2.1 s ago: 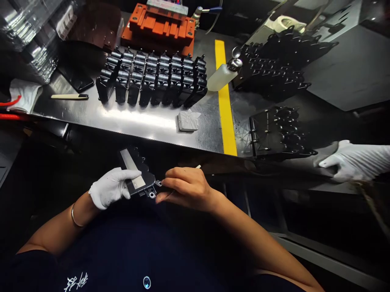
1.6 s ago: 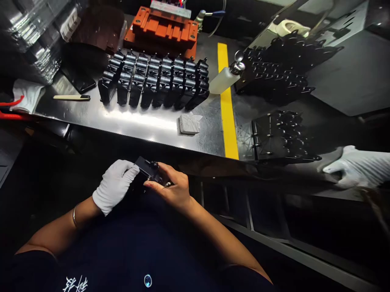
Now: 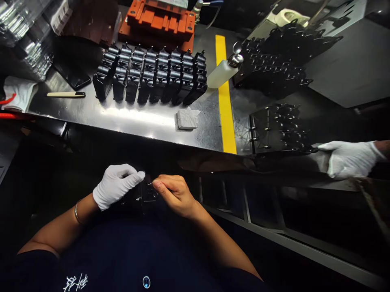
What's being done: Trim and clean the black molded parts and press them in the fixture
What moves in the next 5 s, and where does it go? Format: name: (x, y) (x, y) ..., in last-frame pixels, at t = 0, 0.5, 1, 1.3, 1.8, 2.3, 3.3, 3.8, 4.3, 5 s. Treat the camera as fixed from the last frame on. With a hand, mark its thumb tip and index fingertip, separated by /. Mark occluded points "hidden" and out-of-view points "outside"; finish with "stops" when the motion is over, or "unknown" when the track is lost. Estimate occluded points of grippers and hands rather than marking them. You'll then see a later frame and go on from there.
black molded plastic part: (140, 193) (138, 192) (139, 191) (141, 198) (139, 190) (136, 186) (137, 185) (138, 184) (140, 186) (143, 197)
slim trimming knife: (156, 184) (157, 185) (157, 184) (160, 193) (164, 190) (169, 185) (156, 181) (156, 184) (170, 187) (166, 189)
left hand: (144, 173)/(137, 183) (141, 171)/(134, 180) (142, 170)/(135, 180) (146, 178)/(138, 187) (143, 169)/(136, 179) (141, 164)/(134, 176) unknown
right hand: (155, 182)/(166, 197) (158, 184)/(155, 194) (158, 184)/(157, 194) (159, 197)/(171, 210) (150, 200)/(167, 200) (149, 192)/(165, 197) (154, 180)/(156, 192) (155, 186)/(168, 201) (146, 205)/(162, 200) (154, 217)/(165, 196)

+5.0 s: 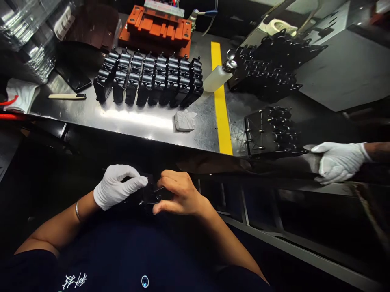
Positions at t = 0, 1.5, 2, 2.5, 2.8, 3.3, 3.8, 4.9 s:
black molded plastic part: (141, 195) (208, 85) hidden hidden hidden hidden hidden hidden
black molded plastic part: (275, 131) (275, 131) (281, 135) (195, 150) (144, 159) (143, 157) (143, 150) (143, 158)
slim trimming knife: (164, 187) hidden hidden hidden hidden hidden hidden (183, 144)
folded gray wiping cloth: (185, 122) (185, 122) (185, 122) (185, 122) (175, 121) (159, 129) (160, 124) (174, 116)
left hand: (146, 179)/(141, 186) (139, 123)/(139, 122) (141, 124)/(140, 123) unknown
right hand: (152, 214)/(163, 195) (211, 72)/(212, 76) (274, 137)/(286, 140) (174, 139)/(178, 127) (169, 127)/(172, 115) (154, 140)/(152, 129) (153, 140)/(152, 128) (161, 133)/(163, 139)

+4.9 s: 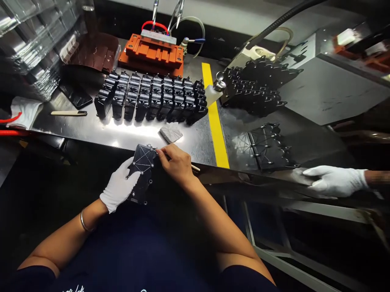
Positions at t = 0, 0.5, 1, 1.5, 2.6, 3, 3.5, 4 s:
slim trimming knife: (179, 160) (181, 156) (179, 171) (180, 168) (174, 157) (175, 162) (174, 178) (172, 184)
right hand: (158, 149)/(160, 154) (159, 148)/(162, 154) (159, 165)/(161, 170) (158, 165)/(161, 169) (154, 160)/(156, 163) (156, 162)/(158, 165) (159, 167)/(160, 174) (158, 171)/(157, 177)

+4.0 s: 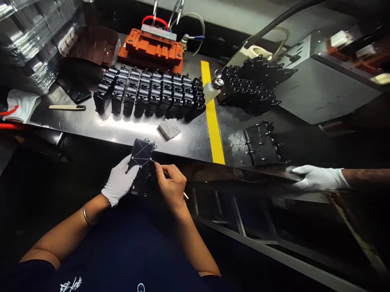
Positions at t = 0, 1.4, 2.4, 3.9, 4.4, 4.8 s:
black molded plastic part: (141, 166) (124, 175) (126, 162) (77, 155) (99, 155) (119, 159)
slim trimming knife: (170, 178) (149, 178) (169, 183) (153, 175) (153, 183) (155, 186)
left hand: (139, 166)/(138, 155) (119, 170)/(119, 162) (125, 172)/(125, 162) (115, 159)/(94, 140) (126, 163)/(103, 143) (120, 154)/(119, 153)
right hand: (157, 166)/(155, 172) (152, 178)/(142, 180) (146, 179)/(150, 163) (151, 175)/(147, 171) (145, 182)/(143, 178) (149, 184)/(146, 182)

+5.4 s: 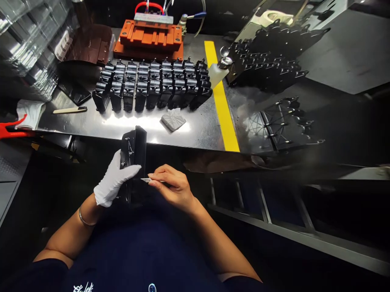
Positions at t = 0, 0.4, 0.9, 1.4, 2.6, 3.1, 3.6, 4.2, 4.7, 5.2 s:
black molded plastic part: (133, 164) (138, 182) (126, 195) hidden (145, 176) (147, 179) (142, 180) (143, 187) (140, 196) (140, 191)
slim trimming knife: (157, 182) (176, 152) (189, 164) (173, 155) (192, 177) (191, 177) (175, 177) (174, 187) (177, 182) (171, 186)
left hand: (141, 164)/(134, 153) (140, 192)/(145, 170) (130, 193)/(143, 181) unknown
right hand: (151, 182)/(147, 179) (167, 150)/(164, 151) (170, 174)/(165, 172) (169, 154)/(161, 157) (161, 185)/(178, 187) (161, 192)/(180, 190) (173, 179)/(170, 182) (169, 190)/(176, 196) (160, 216)/(168, 192) (156, 201)/(169, 190)

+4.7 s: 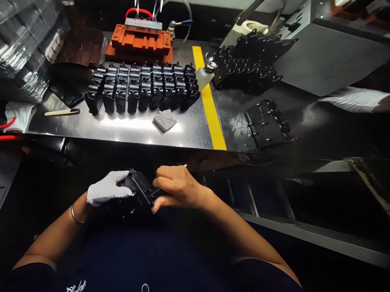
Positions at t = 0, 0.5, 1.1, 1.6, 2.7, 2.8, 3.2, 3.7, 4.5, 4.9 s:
black molded plastic part: (134, 195) (134, 190) (142, 173) (126, 170) (129, 182) (130, 182) (128, 176) stops
slim trimming knife: (168, 180) (162, 184) (166, 172) (157, 166) (152, 171) (153, 175) (157, 196) (159, 184) (159, 189) (161, 183)
left hand: (135, 192)/(139, 181) (136, 185)/(139, 177) (127, 169)/(118, 150) (125, 169)/(130, 162) (132, 178)/(135, 175) (132, 185)/(136, 178) (131, 185)/(135, 172) (131, 178)/(134, 176) (132, 179)/(136, 175) (133, 176)/(138, 174)
right hand: (152, 212)/(160, 190) (148, 199)/(161, 188) (152, 171)/(157, 177) (159, 163)/(147, 166) (153, 173)/(154, 178) (154, 174)/(153, 182) (148, 215)/(156, 204) (148, 195)/(159, 192) (148, 199)/(162, 195) (151, 192)/(160, 189)

